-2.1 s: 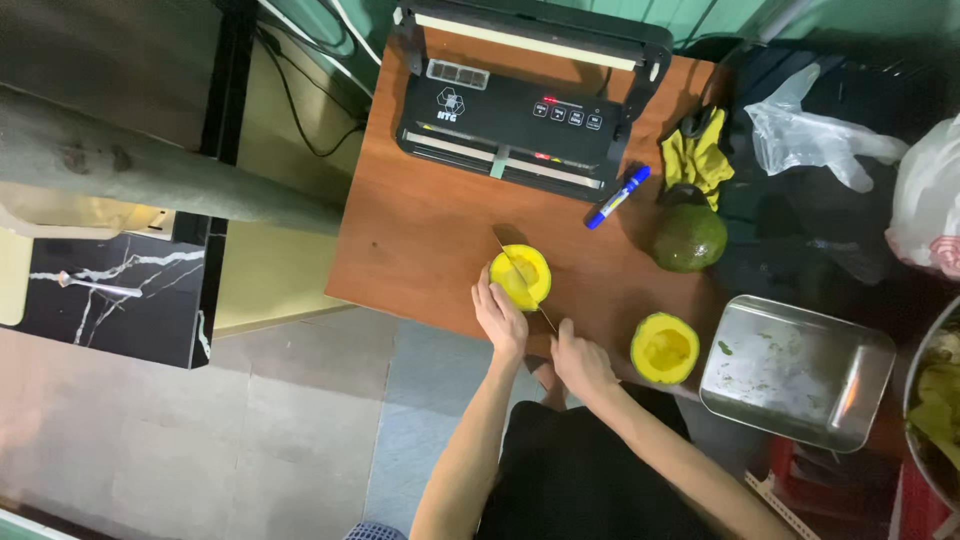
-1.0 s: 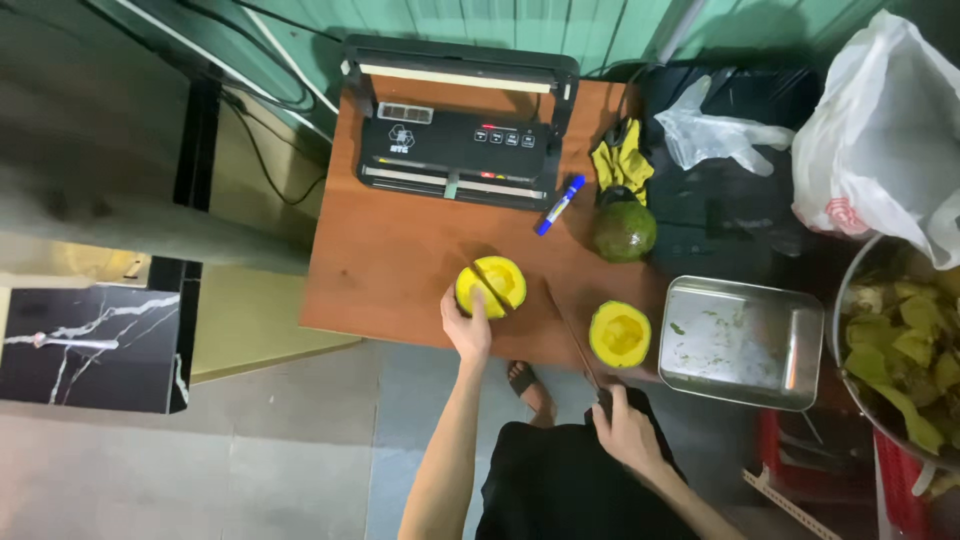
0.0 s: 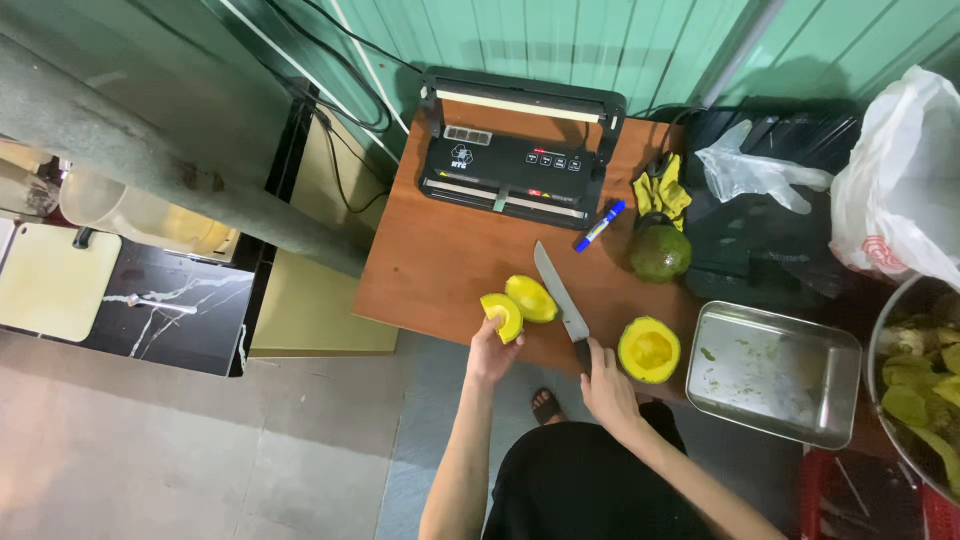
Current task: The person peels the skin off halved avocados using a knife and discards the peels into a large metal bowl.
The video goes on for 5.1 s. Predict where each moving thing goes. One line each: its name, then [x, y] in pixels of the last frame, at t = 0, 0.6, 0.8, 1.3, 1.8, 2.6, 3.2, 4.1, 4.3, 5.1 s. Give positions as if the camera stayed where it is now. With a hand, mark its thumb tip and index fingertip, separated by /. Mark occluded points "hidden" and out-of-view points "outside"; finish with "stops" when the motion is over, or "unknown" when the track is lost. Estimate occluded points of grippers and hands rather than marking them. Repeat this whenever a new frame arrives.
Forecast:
large kitchen knife with black handle: [569, 312] [635, 305] [663, 307] [618, 316] [600, 323] [627, 356] [637, 364] [614, 376] [614, 376] [653, 388]
avocado quarter: [502, 315] [537, 327] [557, 336] [569, 355] [557, 363] [554, 376] [554, 388] [564, 392] [562, 395] [572, 413]
avocado peel: hidden hidden hidden hidden hidden [604, 389] [607, 400] [602, 401] [602, 403] [619, 417]
left hand: [501, 315]/[501, 303] [479, 319]/[541, 302] [507, 315]/[558, 303] [520, 340]/[552, 331] [509, 340]/[542, 339] [524, 337]/[558, 348] [532, 343]/[561, 366] [540, 348]/[580, 351] [541, 348]/[566, 367] [558, 357]/[576, 381]
right hand: [586, 375]/[591, 339] [619, 389]/[642, 356] [679, 376]/[633, 332] [651, 393]/[617, 353] [642, 403]/[613, 355] [673, 409]/[680, 485] [683, 414]/[693, 492] [676, 450]/[612, 425] [666, 447]/[619, 425] [707, 451]/[649, 447]

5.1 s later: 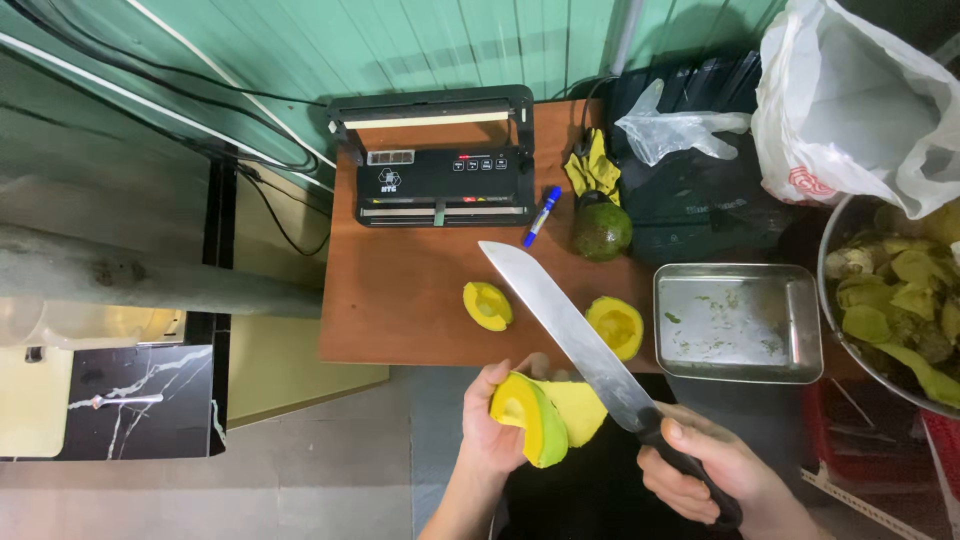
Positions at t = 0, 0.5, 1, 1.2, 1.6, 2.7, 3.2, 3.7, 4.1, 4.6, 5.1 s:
large kitchen knife with black handle: [603, 372] [593, 386] [588, 383] [590, 381] [576, 389] [553, 404] [556, 402] [552, 390] [578, 388] [555, 403] [550, 405]
avocado quarter: [531, 417] [540, 417] [535, 426] [537, 424] [543, 428] [555, 437] [557, 434] [554, 426] [550, 436] stops
avocado peel: [578, 409] [580, 414] [578, 419] [580, 418] [596, 413] stops
left hand: [507, 363]/[529, 383] [513, 359]/[540, 374] [513, 367]/[541, 389] [516, 365]/[538, 389] [514, 367]/[541, 389] [525, 375]/[555, 394] [526, 374]/[555, 394] [525, 367]/[552, 391] [520, 374]/[548, 393] [525, 375]/[556, 391] [525, 372]/[556, 393]
right hand: [665, 425]/[611, 433] [663, 443]/[588, 423] [655, 440]/[597, 433] [660, 439]/[601, 422] [649, 469]/[577, 419] [627, 478]/[584, 405] [618, 469]/[586, 403] [611, 455]/[580, 406] [645, 469]/[577, 399] [626, 480]/[582, 395] [618, 477]/[581, 411]

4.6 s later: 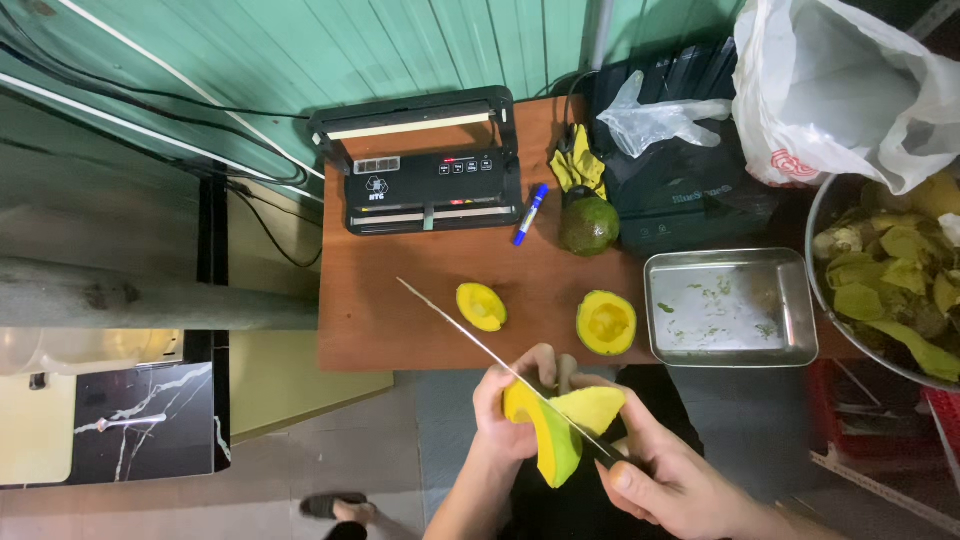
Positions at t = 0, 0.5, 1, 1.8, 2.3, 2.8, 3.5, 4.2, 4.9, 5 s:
large kitchen knife with black handle: [543, 399] [539, 402] [539, 397] [563, 395] [545, 404] [551, 410] [545, 413] [546, 407] [552, 392] [555, 386]
avocado quarter: [546, 430] [547, 430] [548, 429] [548, 431] [555, 435] [557, 437] [561, 449] [559, 452] [559, 443] [560, 441]
avocado peel: [591, 408] [591, 407] [591, 405] [598, 408] [599, 415] [604, 422] [606, 437] [604, 442] [597, 429] [599, 426]
left hand: [513, 373]/[545, 387] [513, 370]/[545, 389] [518, 370]/[542, 387] [517, 367]/[534, 395] [519, 374]/[548, 394] [527, 376]/[552, 393] [529, 385]/[553, 406] [531, 382]/[552, 404] [537, 376]/[552, 406] [536, 372]/[551, 402]
right hand: [614, 472]/[572, 389] [607, 469]/[572, 405] [598, 458]/[572, 400] [643, 475]/[573, 401] [608, 465]/[578, 400] [623, 479]/[578, 402] [606, 472]/[572, 405] [609, 471]/[572, 409] [618, 458]/[581, 399] [617, 453]/[582, 395]

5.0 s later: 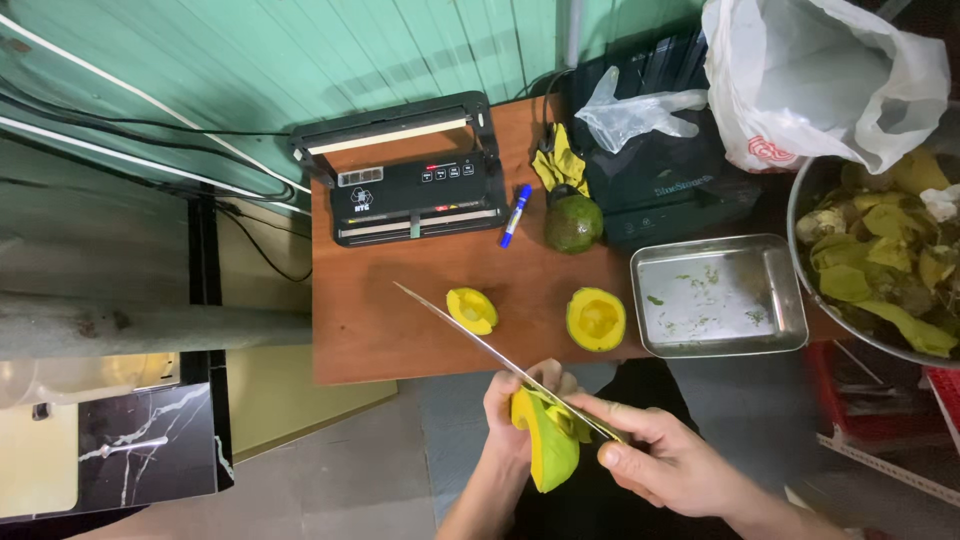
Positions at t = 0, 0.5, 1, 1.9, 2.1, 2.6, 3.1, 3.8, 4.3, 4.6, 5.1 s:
large kitchen knife with black handle: [540, 387] [560, 372] [559, 372] [737, 328] [827, 305] outside outside outside outside outside outside
avocado quarter: [547, 441] [565, 410] [570, 402] [693, 379] [776, 363] outside outside [923, 280] outside [954, 278] [945, 270]
avocado peel: [585, 424] [607, 402] [614, 392] [768, 387] [857, 366] outside outside outside outside outside outside
left hand: [521, 374]/[537, 403] [532, 349]/[573, 370] [549, 344]/[573, 361] [699, 321]/[688, 335] [782, 302]/[802, 303] outside outside [914, 229]/[937, 237] outside [932, 222]/[943, 242] [938, 213]/outside
right hand: [603, 450]/[568, 394] [610, 423]/[576, 375] [609, 430]/[582, 378] [775, 397]/[728, 342] [875, 376]/[803, 348] outside outside outside outside outside outside

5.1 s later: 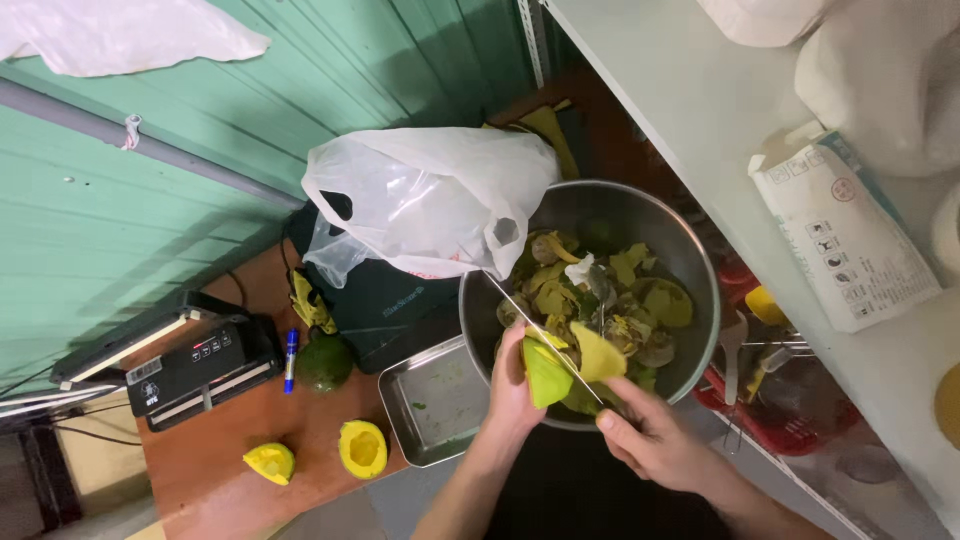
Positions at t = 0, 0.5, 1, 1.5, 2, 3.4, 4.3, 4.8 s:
large kitchen knife with black handle: [558, 354] [552, 355] [555, 350] [554, 349] [557, 350] [567, 356] [587, 347] [594, 342]
avocado quarter: [545, 370] [546, 376] [549, 382] [554, 385] [553, 389] [539, 401] [531, 398] [507, 425]
avocado peel: [597, 357] [594, 365] [599, 385] [616, 372] [606, 393] [587, 356] [594, 340] [600, 345]
left hand: [533, 318]/[555, 312] [540, 329]/[548, 331] [536, 329]/[549, 339] [546, 326]/[557, 342] [548, 330]/[563, 327] [569, 381]/[576, 363] [554, 386]/[572, 357] [477, 400]/[526, 370]
right hand: [600, 417]/[578, 385] [594, 415]/[591, 420] [597, 408]/[574, 363] [597, 407]/[632, 454] [599, 403]/[574, 361] [586, 375]/[635, 424] [608, 349]/[652, 399] [625, 357]/[586, 370]

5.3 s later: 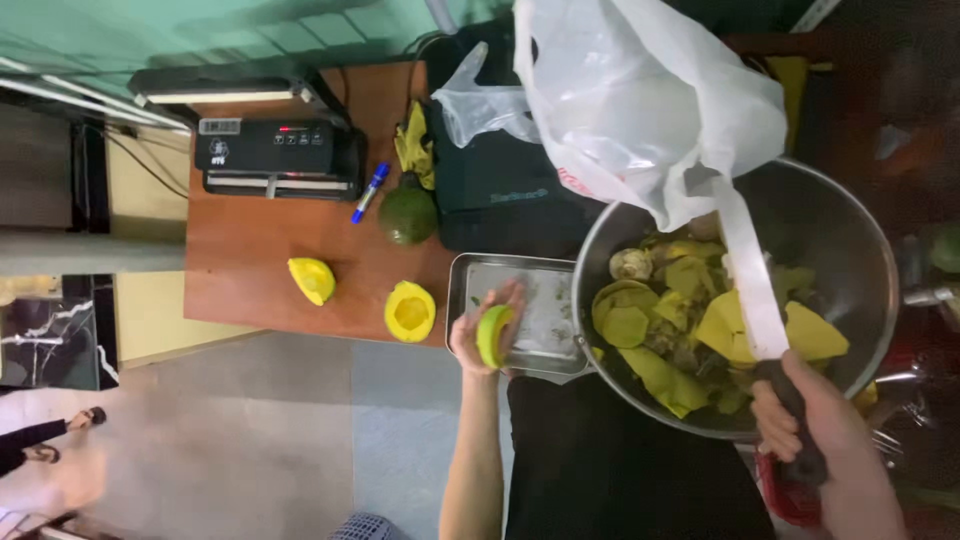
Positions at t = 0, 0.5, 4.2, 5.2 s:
large kitchen knife with black handle: [762, 315] [767, 314] [628, 308] [638, 303]
avocado quarter: [494, 334] [528, 322] [529, 337] hidden
avocado quarter: [310, 279] [310, 279] [395, 313] [579, 324]
left hand: [466, 313]/[495, 296] [515, 306]/[535, 285] [376, 292]/[382, 289] [529, 309]/[565, 291]
right hand: [785, 349]/[789, 423] [794, 344]/[792, 419] [582, 370]/[584, 321] [671, 371]/[630, 323]

